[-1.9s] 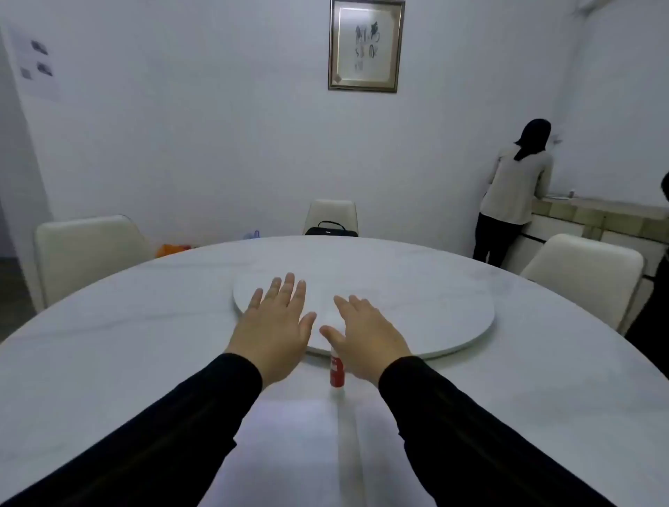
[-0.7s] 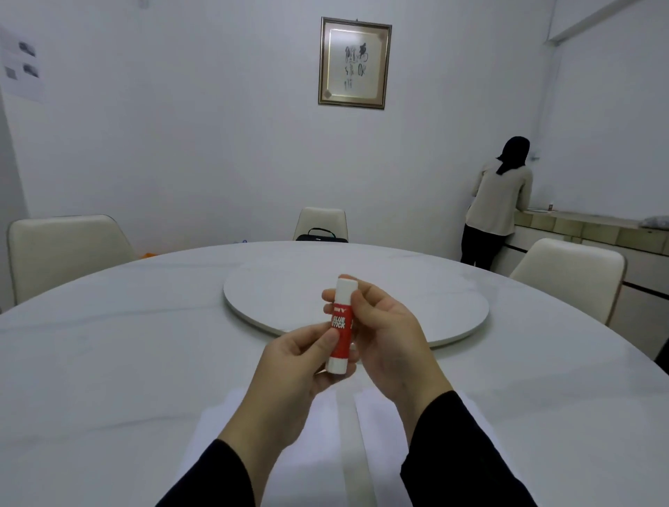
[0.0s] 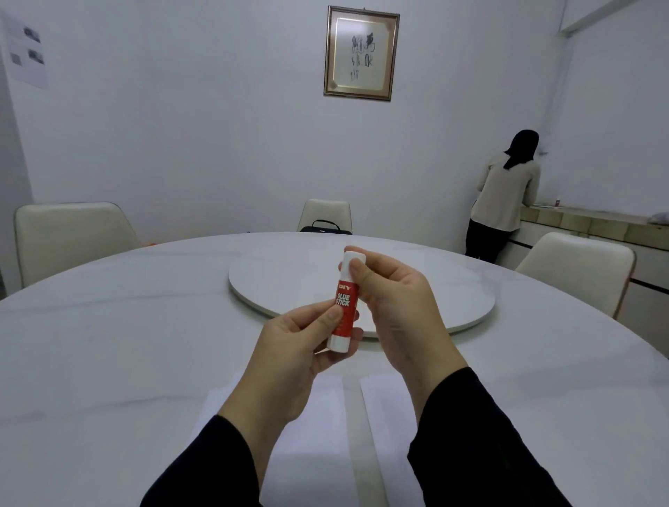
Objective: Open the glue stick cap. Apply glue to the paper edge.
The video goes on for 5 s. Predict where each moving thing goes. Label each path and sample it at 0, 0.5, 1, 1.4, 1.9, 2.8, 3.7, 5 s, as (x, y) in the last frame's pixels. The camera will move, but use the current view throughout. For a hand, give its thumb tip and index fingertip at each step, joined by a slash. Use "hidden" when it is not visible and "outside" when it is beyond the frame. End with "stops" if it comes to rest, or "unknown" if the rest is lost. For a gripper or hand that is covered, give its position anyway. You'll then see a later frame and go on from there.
red and white glue stick: (344, 308) (322, 303) (322, 301) (323, 295) (338, 298) (344, 299) (384, 301) (337, 358)
small white glue cap: (352, 263) (347, 344) (356, 344) hidden hidden hidden (351, 354) (351, 354)
white paper sheet: (295, 439) (295, 439) (295, 439) (295, 439) (295, 439) (295, 439) (295, 439) (277, 483)
left hand: (339, 310)/(352, 302) (318, 306)/(327, 296) (320, 305)/(325, 293) (324, 301)/(324, 285) (336, 300)/(344, 290) (341, 301)/(345, 287) (333, 320)/(328, 310) (331, 473)/(318, 384)
right hand: (350, 258)/(345, 249) (342, 344)/(342, 328) (355, 351)/(367, 343) (325, 314)/(333, 327) (339, 330)/(313, 335) (341, 330)/(333, 332) (397, 313)/(400, 312) (336, 344)/(338, 348)

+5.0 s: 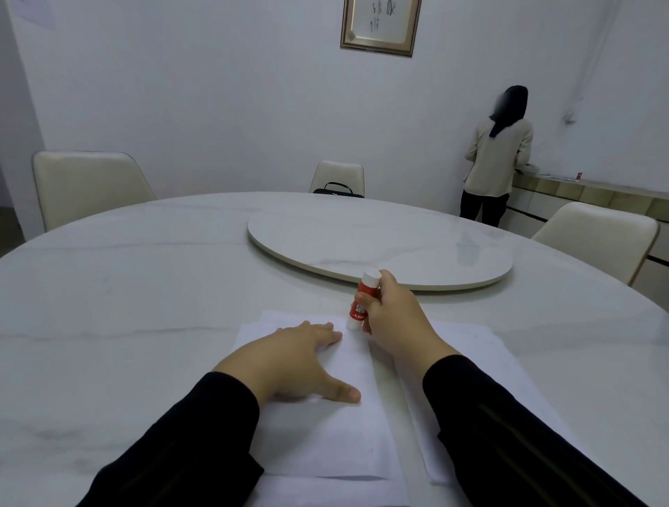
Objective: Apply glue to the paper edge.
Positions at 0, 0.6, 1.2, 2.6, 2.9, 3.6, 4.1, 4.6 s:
red and white glue stick: (363, 301) (406, 315) (389, 378) (374, 281) (359, 301) (405, 280) (378, 282) (359, 301)
white paper sheet: (308, 402) (313, 378) (310, 380) (291, 380) (284, 382) (296, 400) (308, 413) (307, 410)
left hand: (359, 397)/(343, 325) (353, 362)/(326, 314) (352, 363)/(323, 312) (352, 391)/(350, 335) (347, 393)/(344, 334) (330, 410)/(362, 356) (317, 423)/(347, 358) (331, 394)/(335, 330)
right hand: (361, 288)/(364, 291) (404, 310)/(398, 306) (383, 370)/(380, 366) (372, 270)/(373, 273) (355, 294)/(356, 297) (406, 268)/(408, 267) (375, 277)/(376, 271) (355, 297)/(357, 299)

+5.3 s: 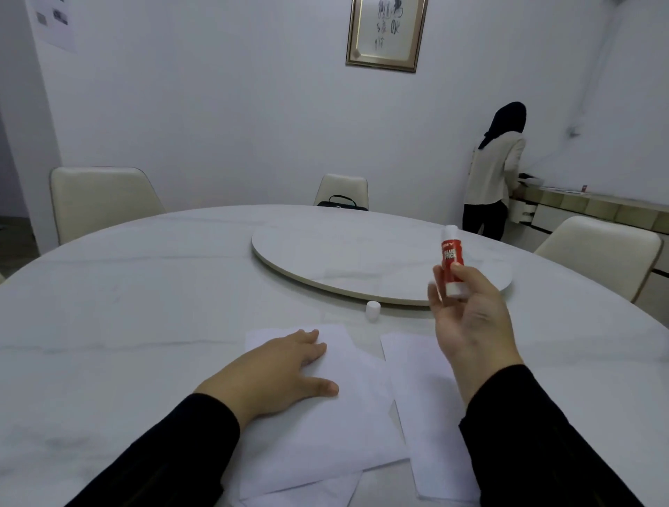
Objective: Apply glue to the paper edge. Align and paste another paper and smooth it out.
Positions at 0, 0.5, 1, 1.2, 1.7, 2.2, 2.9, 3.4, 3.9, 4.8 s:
red and white glue stick: (453, 261) (395, 292) (404, 297) stops
white paper sheet: (317, 410) (312, 401) (317, 405) (316, 393) (318, 377) (306, 410) (306, 410) hidden hidden hidden
white paper sheet: (439, 408) (439, 408) (477, 417) (484, 408) (508, 403) (418, 294) (309, 358) (305, 364) (304, 366) (319, 373)
left hand: (340, 383)/(333, 332) (338, 378)/(331, 334) (342, 380)/(332, 337) (332, 363)/(321, 343) (314, 350)/(280, 340) (310, 289)/(315, 307) (235, 357)/(224, 354) (228, 365)/(220, 357) (228, 371)/(221, 361) (320, 398)/(321, 314)
right hand: (446, 265)/(459, 265) (388, 311)/(397, 294) (435, 366)/(432, 336) (447, 364)/(453, 342) (497, 345)/(508, 342) (476, 271)/(478, 273) (371, 348)/(380, 360) (365, 359)/(380, 361) (366, 362)/(375, 367) (316, 405)/(312, 315)

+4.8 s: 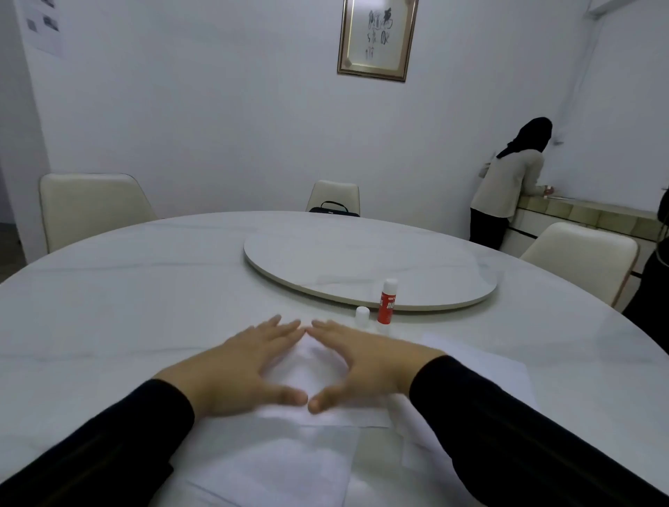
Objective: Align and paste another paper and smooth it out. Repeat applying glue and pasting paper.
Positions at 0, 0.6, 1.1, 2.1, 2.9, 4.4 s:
red and white glue stick: (387, 305) (387, 305) (387, 305) (387, 305) (387, 305) (399, 300)
white paper sheet: (308, 376) (309, 382) (307, 381) (327, 355) (427, 295) (440, 301)
white paper sheet: (272, 460) (272, 460) (272, 460) (272, 460) (302, 394) (322, 382)
left hand: (309, 401)/(312, 320) (289, 422)/(301, 339) (278, 419)/(281, 332) (224, 308)/(241, 292) (294, 381)/(290, 333) (357, 379)/(361, 343)
right hand: (306, 408)/(303, 320) (323, 420)/(331, 336) (359, 419)/(353, 336) (384, 312)/(389, 306) (467, 302)/(468, 311) (393, 293)/(398, 287)

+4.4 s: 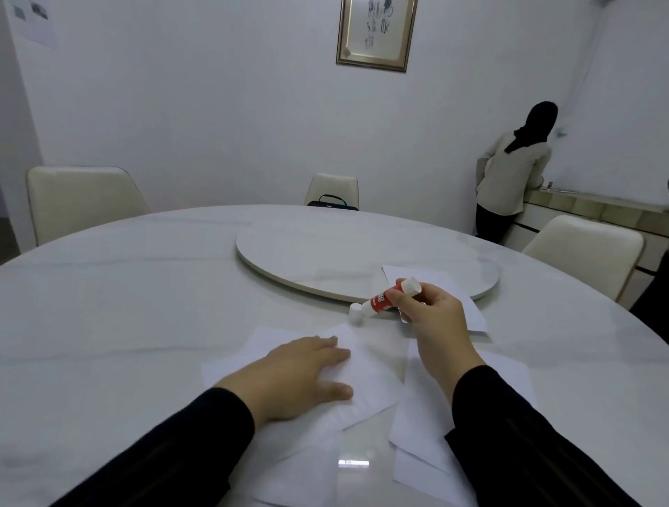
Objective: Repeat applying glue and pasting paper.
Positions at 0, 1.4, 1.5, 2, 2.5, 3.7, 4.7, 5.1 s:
red and white glue stick: (389, 299) (354, 353) (356, 361) (419, 329) (371, 315) (356, 436) (419, 345) (340, 327)
white paper sheet: (308, 387) (293, 379) (293, 380) (287, 405) (293, 423) (294, 426) (288, 394) (281, 391)
left hand: (347, 382)/(353, 342) (341, 393)/(340, 341) (336, 381)/(340, 341) (332, 391)/(345, 350) (318, 386)/(312, 336) (315, 383)/(304, 334) (323, 381)/(332, 352) (334, 398)/(334, 345)
right hand: (388, 290)/(393, 283) (361, 337)/(355, 333) (361, 340)/(360, 339) (429, 300)/(420, 305) (382, 298)/(382, 298) (378, 394)/(369, 388) (430, 316)/(426, 316) (352, 312)/(351, 312)

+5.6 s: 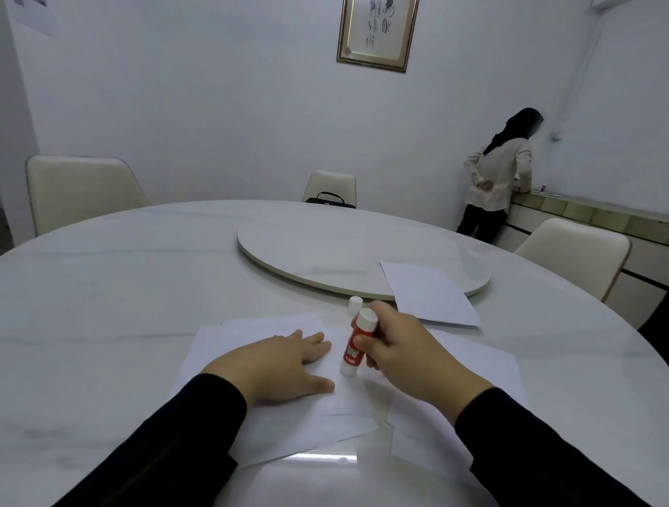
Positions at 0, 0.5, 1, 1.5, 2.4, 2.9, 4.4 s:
red and white glue stick: (358, 343) (427, 323) (407, 329) (317, 286) (313, 317) (334, 360) (376, 299)
white paper sheet: (282, 374) (276, 370) (284, 388) (276, 392) (276, 391) (274, 393) (295, 379)
left hand: (336, 381)/(335, 333) (311, 356)/(319, 323) (310, 361)/(300, 323) (302, 351)/(294, 325) (300, 352)/(289, 315) (300, 352)/(288, 315) (298, 355)/(261, 347)
right hand: (355, 332)/(357, 329) (435, 310)/(425, 309) (413, 309)/(407, 318) (317, 279)/(317, 277) (316, 308)/(309, 301) (333, 348)/(328, 341) (379, 302)/(407, 287)

